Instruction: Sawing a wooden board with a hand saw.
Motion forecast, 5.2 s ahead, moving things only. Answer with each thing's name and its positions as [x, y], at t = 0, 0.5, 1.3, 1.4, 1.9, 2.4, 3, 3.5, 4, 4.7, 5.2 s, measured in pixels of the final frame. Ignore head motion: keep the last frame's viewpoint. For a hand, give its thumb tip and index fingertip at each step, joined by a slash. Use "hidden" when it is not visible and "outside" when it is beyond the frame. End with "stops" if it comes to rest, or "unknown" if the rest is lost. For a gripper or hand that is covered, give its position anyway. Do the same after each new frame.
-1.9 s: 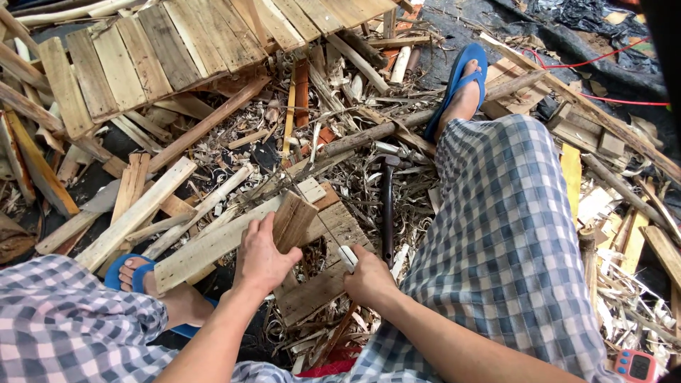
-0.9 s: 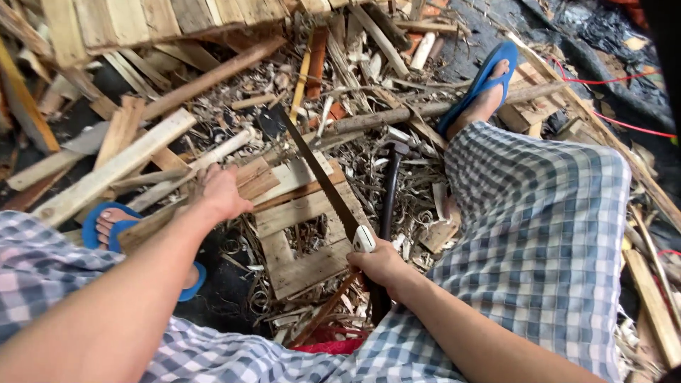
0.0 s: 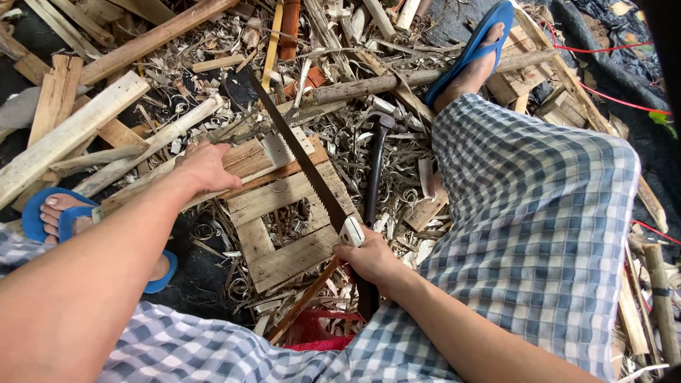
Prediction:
hand saw with black and white handle: [322, 191] [323, 194] [322, 195] [322, 195] [313, 199] [313, 212] [312, 213] [312, 206] [315, 220] [296, 198] [297, 196]
short brown wooden board: [183, 181] [184, 181] [180, 186] [180, 185] [184, 182] [184, 184] [185, 189] [186, 186] [187, 190] [186, 196] [190, 196]
long pale wooden plank: [189, 188] [189, 188] [189, 188] [189, 188] [194, 188] [195, 190] [195, 194] [197, 191] [197, 194] [197, 199] [200, 200]
left hand: [244, 187]/[228, 150] [244, 190]/[230, 152] [258, 181]/[236, 150] [253, 168]/[236, 154] [252, 181]/[236, 161] [253, 184]/[236, 175] [254, 183]/[236, 173] [255, 184]/[239, 161] [255, 190]/[235, 165] [251, 190]/[240, 164] [256, 190]/[244, 165]
right hand: [339, 251]/[339, 249] [339, 253]/[337, 252] [340, 250]/[337, 246] [341, 251]/[339, 247] [337, 257]/[338, 239] [342, 273]/[336, 247] [336, 266]/[328, 237] [332, 264]/[330, 260] [336, 274]/[332, 259] [307, 246]/[306, 220] [307, 240]/[305, 219]

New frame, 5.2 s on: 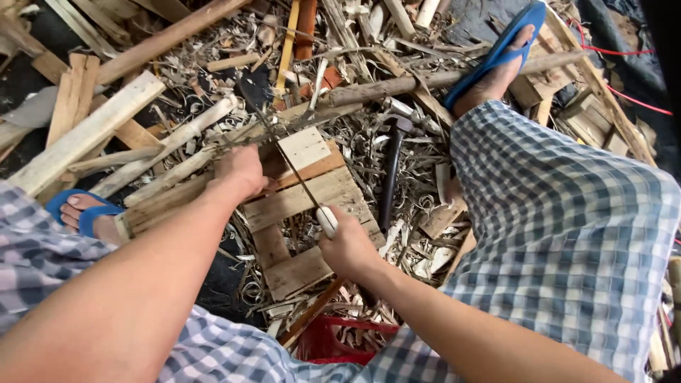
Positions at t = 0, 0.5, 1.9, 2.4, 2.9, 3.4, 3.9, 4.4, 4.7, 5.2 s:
hand saw with black and white handle: [310, 195] [308, 195] [307, 194] [309, 195] [305, 189] [307, 196] [327, 226] [334, 209] stops
right hand: [319, 239]/[317, 218] [330, 240]/[322, 215] [318, 236]/[316, 212] [321, 233]/[319, 210] [325, 234]/[313, 212] [316, 242]/[315, 216] [339, 270]/[328, 234] [350, 258]/[343, 221] [358, 260]/[345, 229] [357, 261]/[346, 235]

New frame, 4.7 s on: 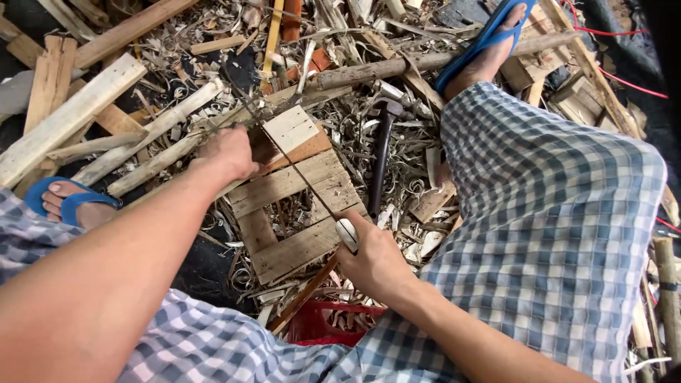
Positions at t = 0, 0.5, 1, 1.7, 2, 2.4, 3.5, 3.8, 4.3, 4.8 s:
hand saw with black and white handle: [320, 199] [326, 199] [322, 199] [322, 204] [330, 207] [309, 178] [313, 183] [324, 198] [317, 192] [324, 203]
short brown wooden board: [191, 177] [194, 176] [194, 176] [194, 179] [196, 182] [201, 186] [199, 180] [201, 184] [194, 181] [193, 179]
left hand: [258, 172]/[240, 143] [259, 175]/[247, 147] [260, 174]/[247, 145] [259, 172]/[245, 148] [249, 171]/[250, 162] [261, 174]/[248, 149] [260, 172]/[249, 143] [263, 174]/[250, 145] [259, 173]/[242, 140] [252, 166]/[235, 139]
right hand: [347, 248]/[334, 217] [346, 249]/[336, 223] [345, 247]/[333, 222] [348, 249]/[336, 220] [355, 252]/[346, 220] [320, 222]/[317, 206] [323, 226]/[321, 209] [332, 238]/[327, 215] [330, 233]/[325, 207] [340, 248]/[328, 219]

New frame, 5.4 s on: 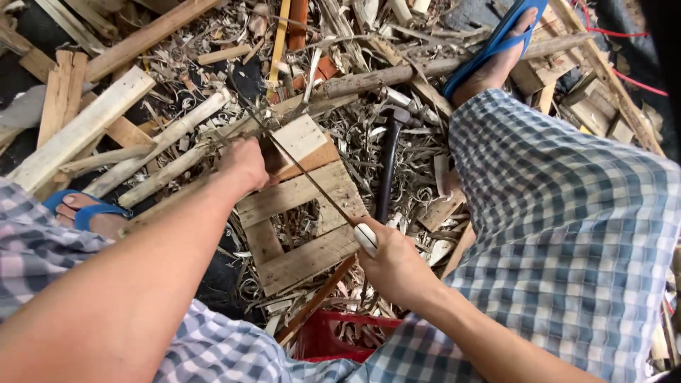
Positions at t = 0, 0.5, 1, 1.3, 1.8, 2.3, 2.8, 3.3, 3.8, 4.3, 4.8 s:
hand saw with black and white handle: [336, 207] [323, 196] [335, 214] [306, 178] [312, 176] [308, 178] [306, 155] [338, 197] [338, 203] stops
left hand: [260, 178]/[250, 151] [260, 180]/[254, 154] [262, 172]/[248, 143] [267, 179]/[255, 152] [271, 179]/[262, 154] [266, 178]/[254, 152] [268, 177]/[259, 152] [276, 180]/[256, 153] stops
right hand: [363, 256]/[346, 224] [338, 238]/[337, 217] [351, 257]/[344, 237] [320, 212]/[318, 197] [324, 212]/[319, 188] [322, 220]/[320, 200] [313, 198]/[318, 180] [358, 251]/[353, 231] [353, 259]/[350, 223] [361, 253]/[357, 218] [359, 256]/[352, 222]

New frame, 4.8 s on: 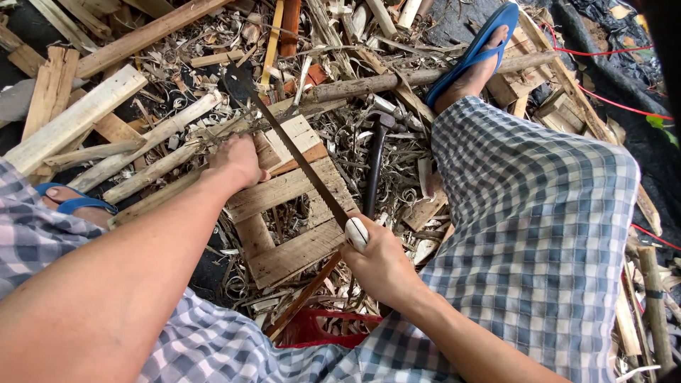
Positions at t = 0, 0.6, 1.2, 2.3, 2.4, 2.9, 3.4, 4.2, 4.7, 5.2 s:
hand saw with black and white handle: [329, 198] [332, 199] [331, 199] [329, 205] [330, 205] [332, 203] [340, 202] [345, 201] [404, 179] [403, 179]
short brown wooden board: [195, 185] [197, 184] [196, 184] [202, 183] [203, 182] [203, 178] [207, 171] [211, 174] [222, 176] [222, 174]
long pale wooden plank: [205, 188] [208, 189] [207, 189] [208, 195] [208, 195] [211, 188] [219, 182] [224, 183] [229, 187] [229, 186]
left hand: [265, 182]/[244, 147] [266, 182]/[248, 152] [268, 183]/[248, 150] [254, 196]/[233, 137] [242, 203]/[222, 145] [220, 206]/[205, 164] [217, 198]/[204, 158] [229, 203]/[215, 146] [246, 187]/[226, 129] [255, 175]/[237, 133]
right hand: [347, 250]/[340, 218] [348, 249]/[338, 219] [348, 252]/[339, 221] [349, 259]/[340, 231] [351, 257]/[340, 231] [352, 259]/[343, 241] [361, 257]/[351, 244] [365, 258]/[360, 237] [392, 219]/[398, 217] [397, 220]/[400, 218]

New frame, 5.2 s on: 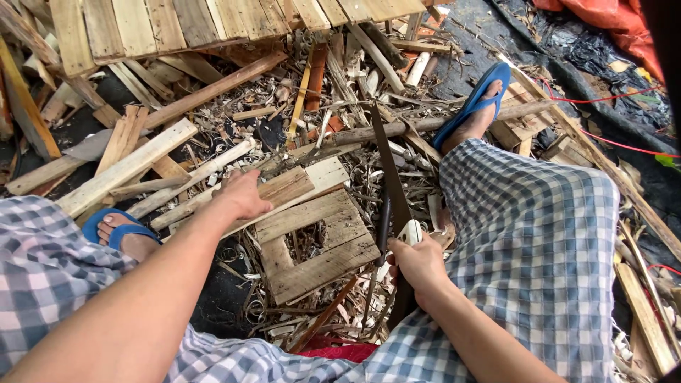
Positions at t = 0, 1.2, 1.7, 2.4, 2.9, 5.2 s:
hand saw with black and white handle: [399, 204] [392, 211] [390, 203] [451, 155] [405, 137] [389, 127]
left hand: [272, 208]/[259, 174] [286, 193]/[275, 168] [291, 211]/[284, 188] [306, 225]/[296, 204] [404, 233]/[407, 169] [384, 198]/[396, 177]
right hand: [395, 241]/[399, 240] [390, 253]/[392, 246] [389, 249]/[390, 238] [438, 195]/[444, 179] [377, 168]/[406, 119] unknown

